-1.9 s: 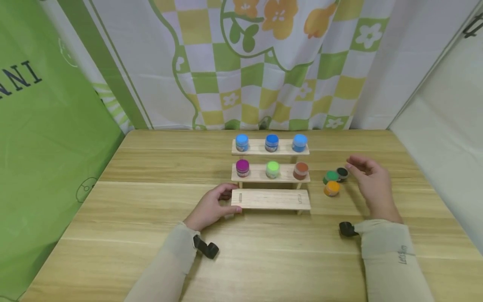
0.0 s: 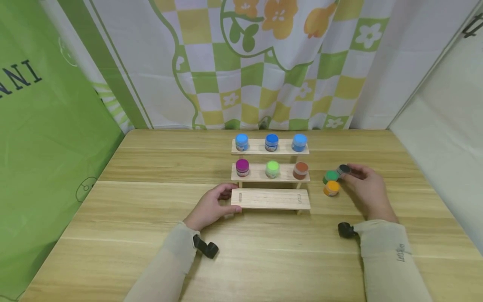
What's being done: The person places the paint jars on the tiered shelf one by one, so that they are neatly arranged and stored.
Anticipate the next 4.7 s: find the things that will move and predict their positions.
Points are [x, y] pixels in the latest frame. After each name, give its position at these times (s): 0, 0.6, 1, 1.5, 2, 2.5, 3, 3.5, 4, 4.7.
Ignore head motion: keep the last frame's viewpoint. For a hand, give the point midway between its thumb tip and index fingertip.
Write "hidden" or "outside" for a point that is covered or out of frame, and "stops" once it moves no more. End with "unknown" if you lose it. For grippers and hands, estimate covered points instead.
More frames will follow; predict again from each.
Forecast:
black-lidded paint jar: [343, 170] [344, 164] [340, 160] [326, 161] [304, 166] [281, 178] [260, 188] [250, 194] [245, 195] [245, 195]
right hand: [346, 168] [348, 161] [344, 157] [329, 159] [309, 165] [284, 177] [264, 187] [253, 193] stops

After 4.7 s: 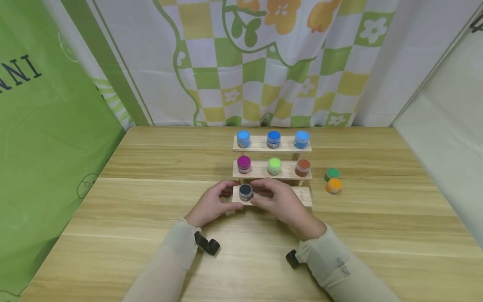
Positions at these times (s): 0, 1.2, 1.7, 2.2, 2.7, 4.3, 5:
right hand: [253, 192] [289, 194] [304, 191] [313, 182] [331, 176] [336, 185] [337, 183]

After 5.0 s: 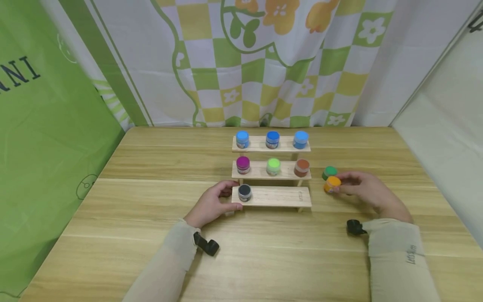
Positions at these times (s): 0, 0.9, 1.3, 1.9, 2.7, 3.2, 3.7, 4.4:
orange paint jar: [332, 185] [327, 186] [319, 189] [306, 197] [286, 201] [277, 197] [275, 193] [275, 193]
right hand: [336, 183] [330, 185] [323, 189] [311, 196] [290, 200] [282, 196] [279, 194] [285, 194]

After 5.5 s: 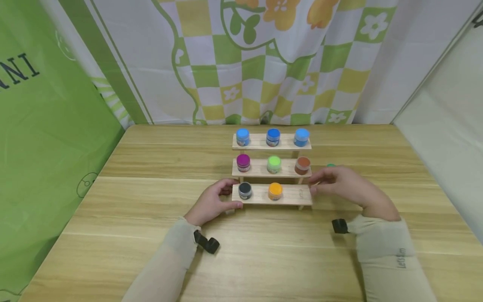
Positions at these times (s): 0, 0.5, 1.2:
right hand: [312, 184] [319, 174] [328, 161]

